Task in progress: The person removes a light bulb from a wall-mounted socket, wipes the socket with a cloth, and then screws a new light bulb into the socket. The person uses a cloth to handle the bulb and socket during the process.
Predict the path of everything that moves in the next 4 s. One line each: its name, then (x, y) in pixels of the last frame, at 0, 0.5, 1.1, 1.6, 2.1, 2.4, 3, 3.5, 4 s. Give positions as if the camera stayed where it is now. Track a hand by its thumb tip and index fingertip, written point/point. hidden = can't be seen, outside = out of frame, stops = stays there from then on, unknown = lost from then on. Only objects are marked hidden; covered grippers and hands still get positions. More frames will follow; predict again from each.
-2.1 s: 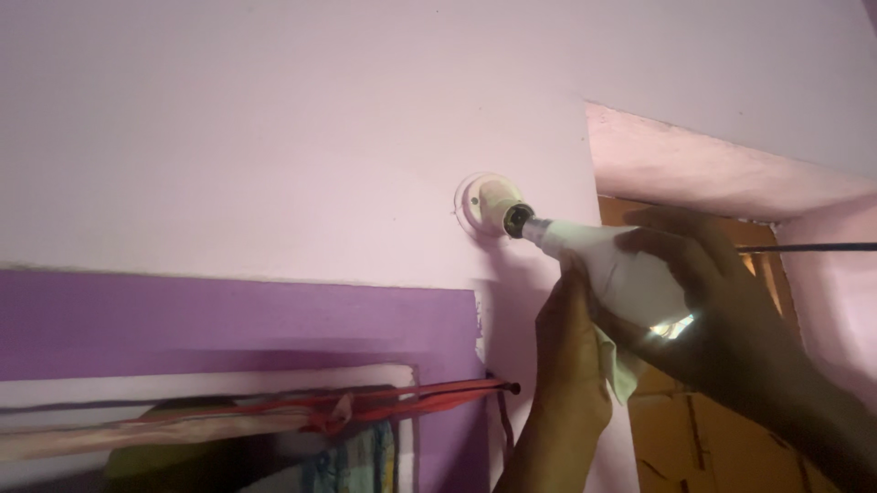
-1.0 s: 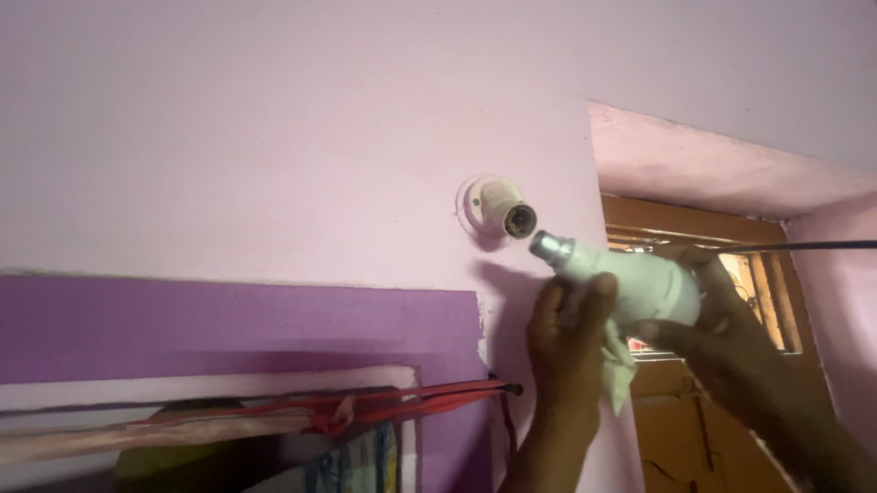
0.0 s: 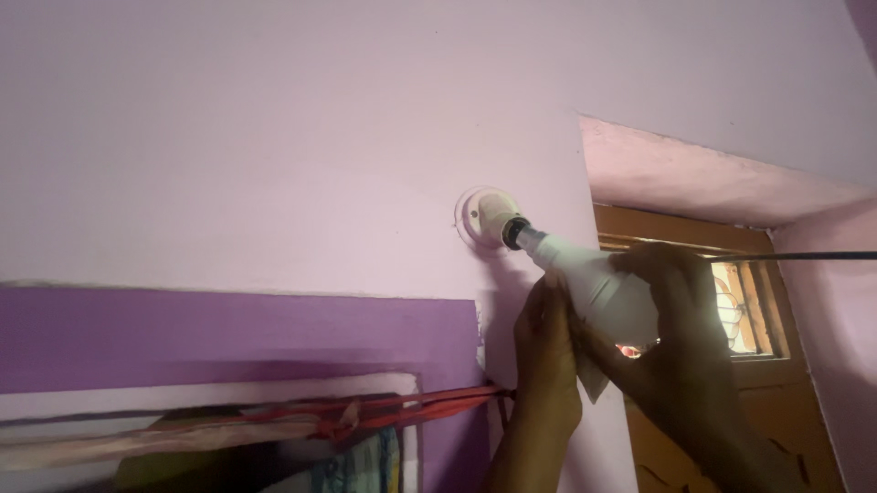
white LED light bulb: (600, 290) (609, 298) (591, 269) (573, 260) (566, 262) (559, 265) (554, 263) (559, 256) (572, 256)
pale green cloth: (591, 370) (589, 366) (592, 352) (588, 344) (585, 347) (579, 349) (577, 347) (574, 341) (569, 336)
left hand: (555, 278)/(578, 277) (573, 294)/(580, 279) (548, 263)/(585, 255) (534, 257)/(579, 249) (527, 260)/(579, 244) (525, 262)/(579, 247) (518, 261)/(571, 241) (510, 258)/(564, 248) (523, 245)/(566, 258)
right hand: (581, 326)/(621, 260) (596, 346)/(643, 277) (585, 314)/(597, 238) (570, 304)/(566, 229) (563, 307)/(554, 234) (558, 309)/(546, 239) (552, 306)/(543, 235) (542, 295)/(562, 220) (546, 289)/(584, 221)

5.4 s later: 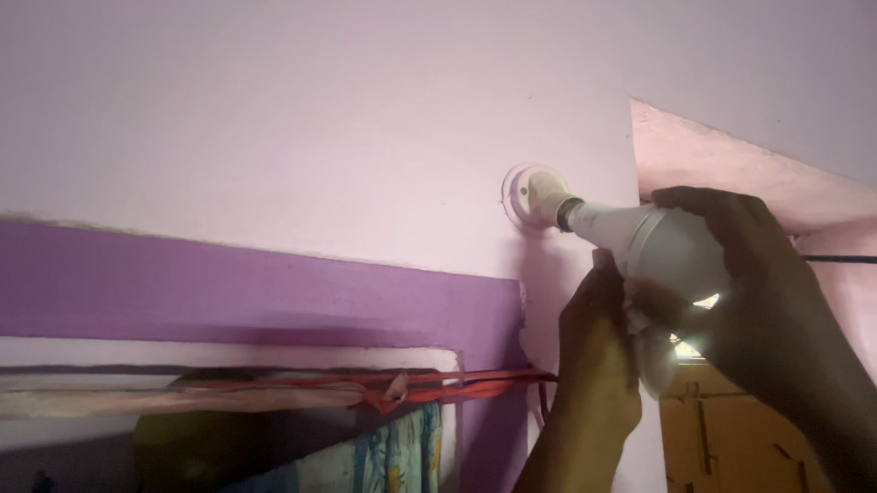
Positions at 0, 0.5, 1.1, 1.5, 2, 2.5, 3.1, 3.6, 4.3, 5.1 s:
white LED light bulb: (654, 246) (657, 250) (659, 224) (652, 242) (653, 247) (655, 249) (657, 249) (685, 246) stops
pale green cloth: (651, 349) (648, 354) (658, 346) (650, 369) (658, 367) (670, 372) (674, 378) (682, 383) (641, 346) (823, 299)
left hand: (605, 254)/(644, 253) (601, 258)/(636, 284) (616, 261)/(647, 272) (602, 277)/(645, 292) (604, 267)/(640, 281) (629, 273)/(669, 297) (626, 286)/(654, 287) (630, 285)/(656, 282) (637, 305)/(624, 279) (815, 314)/(793, 291)
right hand: (639, 293)/(670, 206) (648, 293)/(674, 209) (641, 264)/(665, 186) (628, 285)/(664, 196) (631, 303)/(706, 185) (656, 288)/(711, 200) (671, 294)/(727, 198) (675, 319)/(782, 186) (638, 388)/(625, 358) (826, 332)/(871, 323)

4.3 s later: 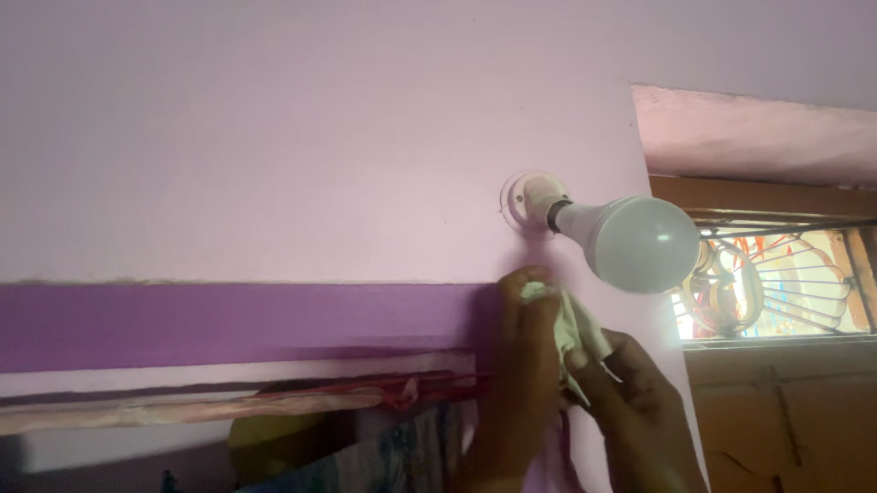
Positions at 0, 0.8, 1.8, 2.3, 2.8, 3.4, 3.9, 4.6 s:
pale green cloth: (573, 331) (685, 280) (628, 307) (617, 305) (719, 309) (667, 158) (571, 158) (540, 157)
left hand: (547, 298)/(549, 276) (673, 294)/(647, 278) (607, 307)/(584, 299) (614, 313)/(577, 282) (691, 319)/(684, 296) (649, 130)/(611, 125) (535, 164)/(535, 133) (520, 162)/(517, 148)
right hand: (577, 368)/(577, 341) (699, 307)/(737, 296) (661, 315)/(663, 297) (689, 323)/(696, 305) (741, 318)/(752, 299) (686, 161)/(664, 169) (611, 150)/(595, 136) (570, 152)/(556, 138)

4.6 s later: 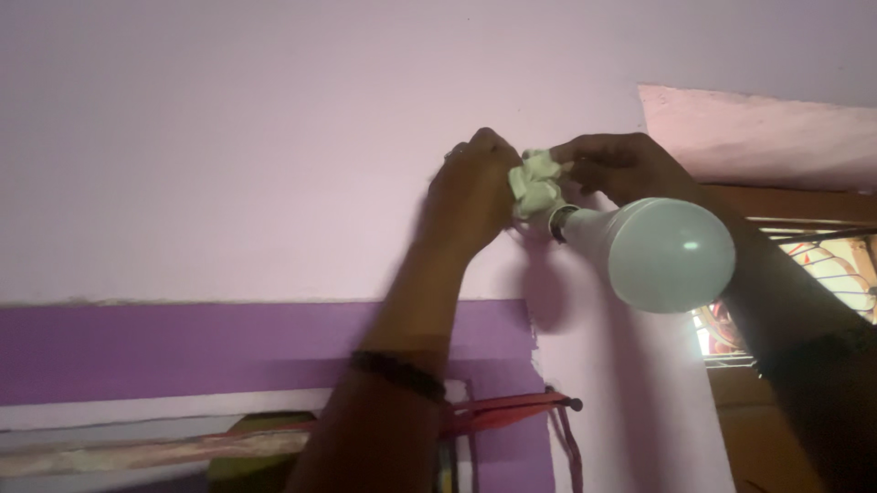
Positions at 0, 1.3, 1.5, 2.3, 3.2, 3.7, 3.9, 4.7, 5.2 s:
pale green cloth: (537, 183) (542, 178) (547, 179) (560, 184) (529, 235) (555, 289) (561, 284) (514, 256) (510, 218)
left hand: (516, 190)/(512, 175) (505, 181)/(517, 177) (514, 198)/(514, 185) (536, 180)/(535, 175) (516, 241)/(513, 237) (531, 290)/(551, 275) (549, 295)/(552, 264) (493, 283)/(515, 253) (488, 215)/(502, 200)
right hand: (569, 177)/(554, 163) (582, 192)/(573, 183) (593, 188)/(585, 176) (583, 191)/(575, 186) (585, 235)/(581, 225) (571, 285)/(578, 274) (580, 282)/(587, 269) (528, 337)/(500, 286) (488, 286)/(480, 233)

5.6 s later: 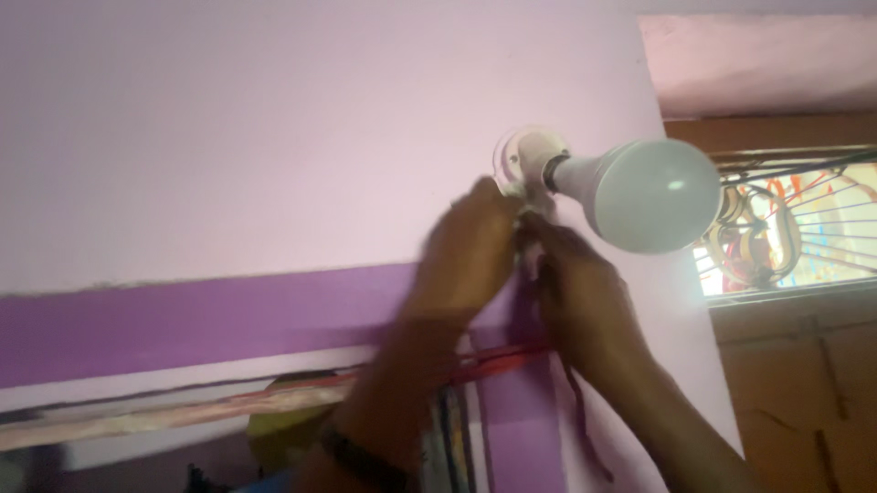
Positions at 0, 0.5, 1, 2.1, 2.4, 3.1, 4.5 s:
pale green cloth: (529, 208) (550, 208) (546, 126) (541, 125) (519, 121) (523, 119) (501, 135)
left hand: (521, 232)/(520, 214) (497, 204)/(509, 191) (530, 125)/(510, 64) (505, 115)/(529, 106) (473, 118)/(493, 94) (480, 133)/(493, 124) (480, 154)/(474, 155)
right hand: (545, 266)/(526, 214) (586, 207)/(587, 186) (546, 96)/(553, 70) (570, 144)/(559, 133) (533, 111)/(515, 104) (547, 112)/(524, 102) (570, 163)/(555, 161)

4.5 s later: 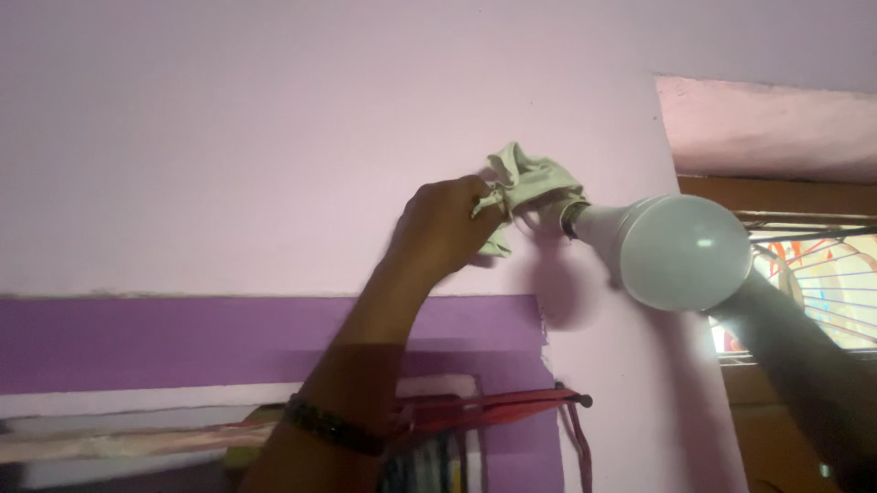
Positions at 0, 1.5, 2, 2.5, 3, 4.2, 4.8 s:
pale green cloth: (523, 189) (452, 331) (441, 336) (438, 337) (464, 310) (419, 246) (424, 226)
left hand: (501, 208)/(493, 206) (451, 243)/(449, 254) (454, 228)/(443, 233) (455, 222)/(453, 230) (478, 229)/(471, 214) (530, 200)/(532, 192) (524, 187)/(526, 190)
right hand: (593, 221)/(576, 216) (446, 251)/(455, 226) (461, 249)/(470, 240) (480, 247)/(468, 244) (487, 228)/(478, 218) (522, 277)/(516, 239) (520, 277)/(514, 244)

